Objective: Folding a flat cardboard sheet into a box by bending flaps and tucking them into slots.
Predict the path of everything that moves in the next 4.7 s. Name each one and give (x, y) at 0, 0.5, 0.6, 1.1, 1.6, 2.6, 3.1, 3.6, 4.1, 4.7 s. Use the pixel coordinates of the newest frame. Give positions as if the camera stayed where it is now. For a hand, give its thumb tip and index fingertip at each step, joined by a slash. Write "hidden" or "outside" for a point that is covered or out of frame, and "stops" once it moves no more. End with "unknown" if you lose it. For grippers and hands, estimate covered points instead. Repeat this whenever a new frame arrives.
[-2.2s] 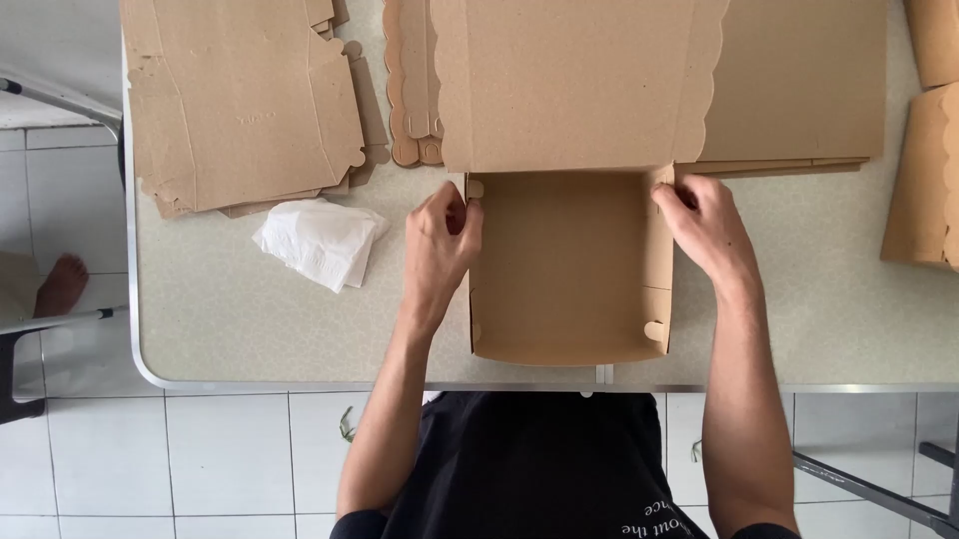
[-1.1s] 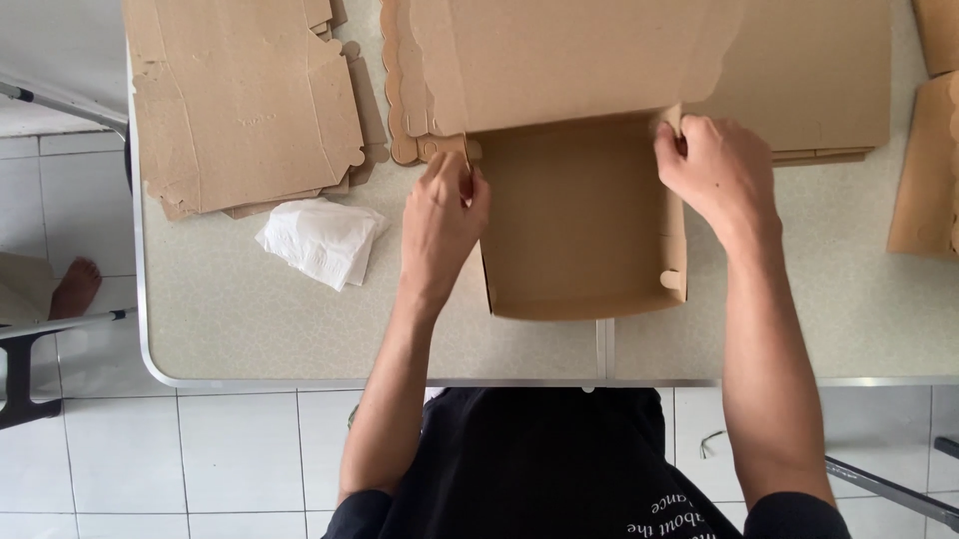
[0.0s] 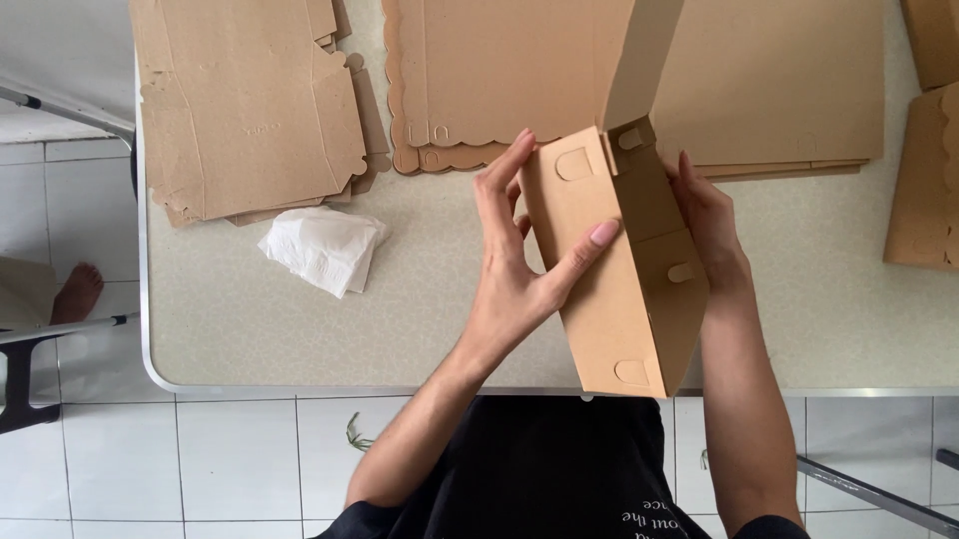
brown cardboard box with scalloped lid: (617, 202) (590, 149) (582, 147) (565, 151) (565, 149) (554, 161) (537, 157) (542, 154) (568, 162) (578, 169)
left hand: (607, 238)/(527, 140) (481, 121)/(471, 106) (487, 160)/(464, 152) (507, 176)/(464, 142) (499, 168)/(457, 140) (630, 113)/(605, 146) (650, 127)/(633, 148) (663, 134)/(639, 151) (669, 186)/(654, 192) (536, 124)/(516, 87)
right hand: (678, 150)/(616, 155) (704, 165)/(694, 113) (698, 178)/(708, 106) (640, 222)/(665, 125) (634, 218)/(638, 146) (593, 244)/(630, 138) (650, 194)/(656, 148) (645, 192)/(664, 150) (669, 161)/(672, 145) (673, 172)/(675, 147)

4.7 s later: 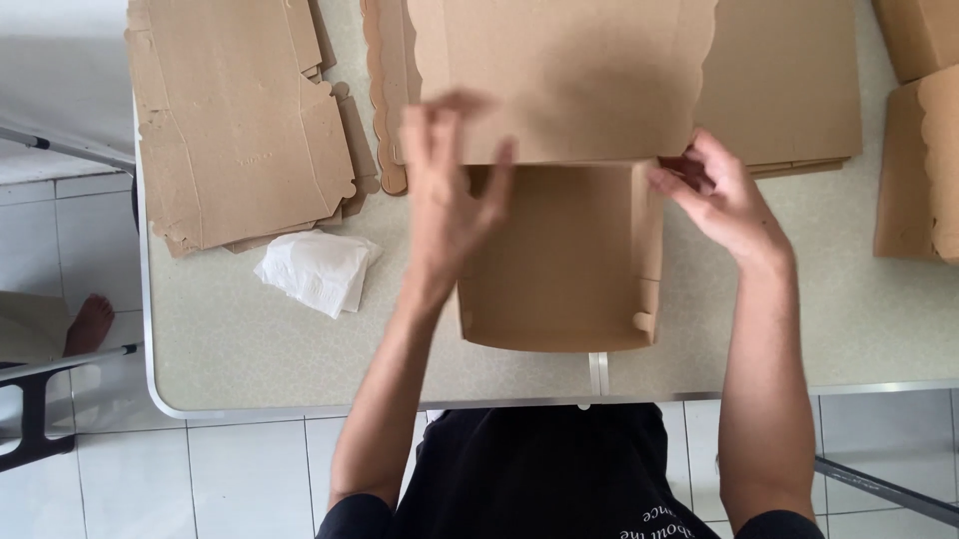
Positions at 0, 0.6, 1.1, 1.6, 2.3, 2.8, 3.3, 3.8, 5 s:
brown cardboard box with scalloped lid: (560, 177) (585, 184) (641, 222) (671, 238) (684, 236) (676, 244) (677, 241) (693, 241) (681, 250)
left hand: (509, 137)/(486, 104) (484, 165)/(444, 181) (388, 165)/(424, 156) (486, 198)/(469, 144) (502, 222)/(487, 202) (479, 212)/(471, 192) (479, 208)/(475, 196) (450, 227)/(465, 212) (481, 220)/(495, 222)
right hand: (652, 175)/(654, 150) (681, 111)/(717, 81) (684, 112)/(681, 71) (586, 166)/(568, 142) (583, 191)/(563, 164) (528, 201)/(514, 163) (538, 202)/(530, 166) (579, 177)/(560, 168) (583, 186)/(562, 191)

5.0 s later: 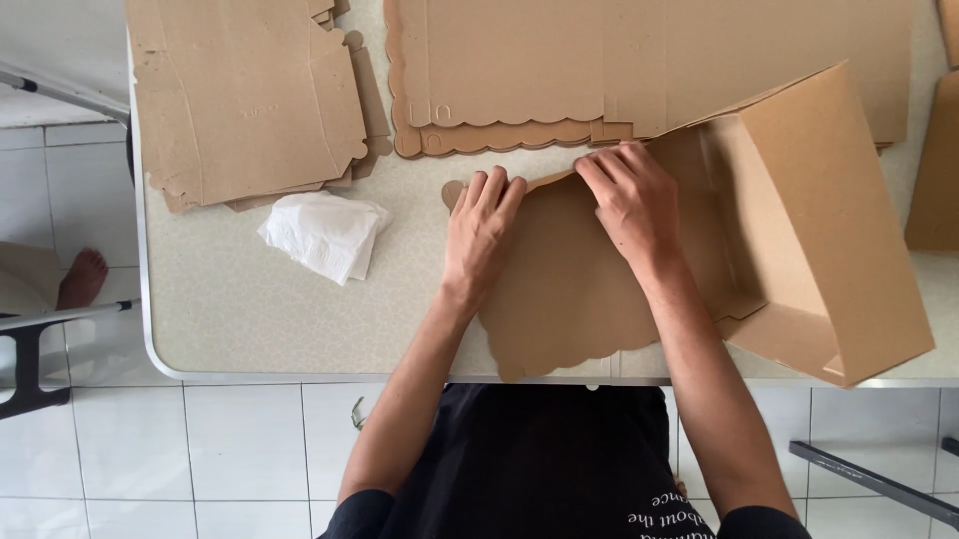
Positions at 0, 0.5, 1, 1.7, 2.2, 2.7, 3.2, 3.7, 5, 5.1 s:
brown cardboard box with scalloped lid: (707, 240) (721, 228) (720, 233) (716, 234) (726, 236) (741, 228) (695, 210) (588, 101) (561, 76) (558, 77)
left hand: (499, 196)/(515, 199) (497, 201)/(519, 191) (531, 207)/(543, 203) (528, 234)/(551, 207) (530, 232)/(550, 205) (524, 207)/(526, 208) (554, 224)/(548, 196) (486, 191)/(453, 140) (525, 247)/(520, 212) (522, 234)/(520, 208)
right hand: (608, 167)/(585, 170) (631, 167)/(611, 162) (613, 167)/(603, 157) (587, 216)/(593, 175) (592, 216)/(601, 165) (643, 208)/(669, 153) (581, 203)/(586, 156) (609, 211)/(617, 170) (589, 240)/(587, 185) (584, 239)/(582, 184)

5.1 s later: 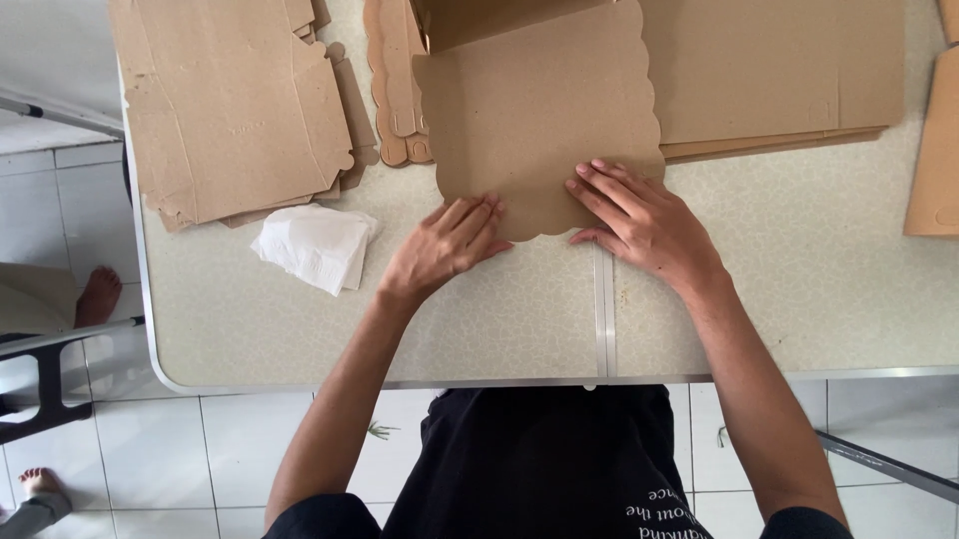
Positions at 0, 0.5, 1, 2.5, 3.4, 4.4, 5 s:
brown cardboard box with scalloped lid: (535, 78) (535, 76) (535, 72) (531, 68) (532, 60) (533, 58) (531, 51)
left hand: (509, 237)/(504, 212) (488, 270)/(478, 181) (495, 227)/(496, 220) (516, 194)/(515, 202) (553, 179)/(557, 182) (508, 166)/(510, 157) (476, 171)/(482, 166)
right hand: (571, 239)/(565, 184) (571, 235)/(573, 191) (575, 209)/(563, 197) (627, 186)/(620, 188) (587, 180)/(584, 175) (589, 170)/(566, 159) (580, 160)/(577, 163)

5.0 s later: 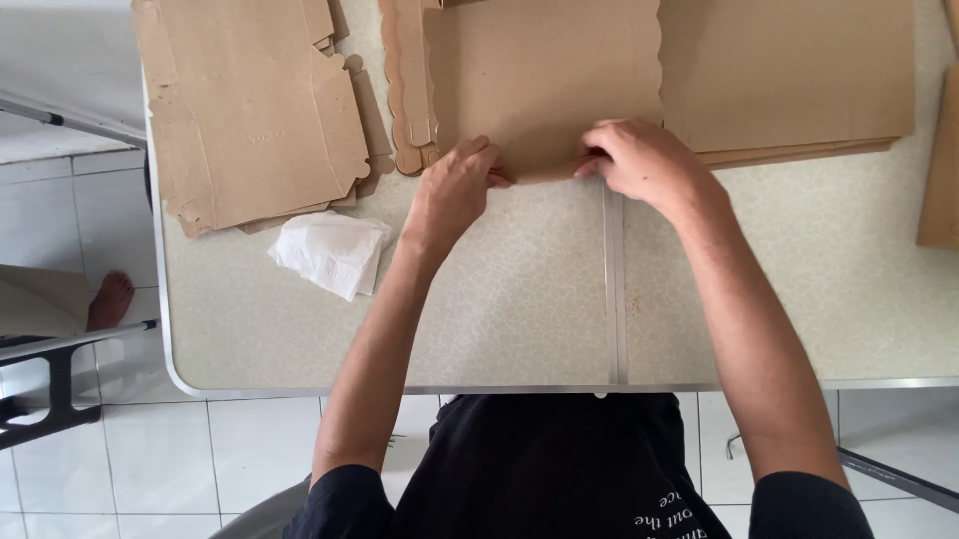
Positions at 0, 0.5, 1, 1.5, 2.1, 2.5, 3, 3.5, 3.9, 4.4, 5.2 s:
brown cardboard box with scalloped lid: (545, 63) (547, 67) (545, 63) (545, 63) (540, 65) (543, 66) (543, 61) (546, 62) (546, 61) (544, 59) (499, 109)
left hand: (490, 179)/(495, 174) (485, 179)/(495, 173) (525, 155)/(524, 166) (531, 164)/(525, 138) (548, 218)/(558, 175) (545, 220)/(550, 179) (531, 215)/(527, 163) (547, 217)/(532, 158) (557, 220)/(551, 164) (521, 215)/(511, 161) (580, 259)/(593, 257)
right hand: (593, 168)/(590, 171) (594, 167)/(590, 173) (583, 163)/(602, 165) (593, 140)/(579, 104) (567, 160)/(542, 144) (539, 214)/(539, 162) (552, 215)/(555, 156) (578, 214)/(576, 156) (574, 214)/(569, 167) (618, 206)/(621, 154) (660, 170)/(687, 135)

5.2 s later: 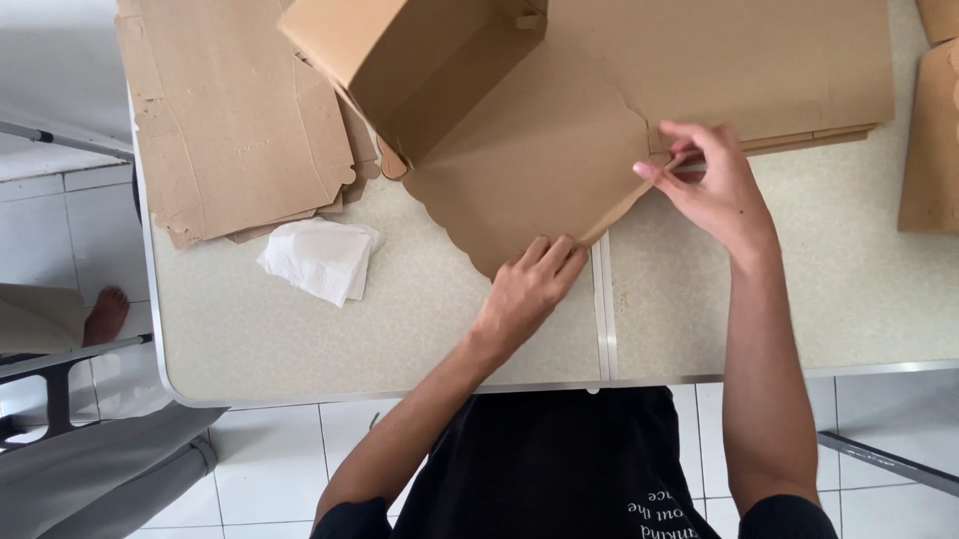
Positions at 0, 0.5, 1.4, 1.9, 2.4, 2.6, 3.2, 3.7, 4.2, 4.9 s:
brown cardboard box with scalloped lid: (479, 112) (483, 143) (486, 157) (476, 153) (469, 157) (466, 161) (465, 149) (464, 154) (466, 138) (527, 88)
left hand: (566, 258)/(578, 255) (582, 192)/(588, 162) (535, 82)/(555, 67) (527, 89)/(542, 94) (522, 85)/(545, 104) (551, 100)/(571, 112) (511, 100)/(545, 107) (522, 96)/(538, 111) (560, 107)/(577, 115) (550, 273)/(538, 218)
right hand: (640, 167)/(666, 132) (650, 171)/(683, 111) (678, 142)/(665, 123) (620, 146)/(623, 140) (626, 141)/(616, 141) (627, 144)/(621, 143) (632, 156)/(645, 159) (630, 172)/(646, 165) (610, 221)/(630, 208) (606, 226)/(600, 211)

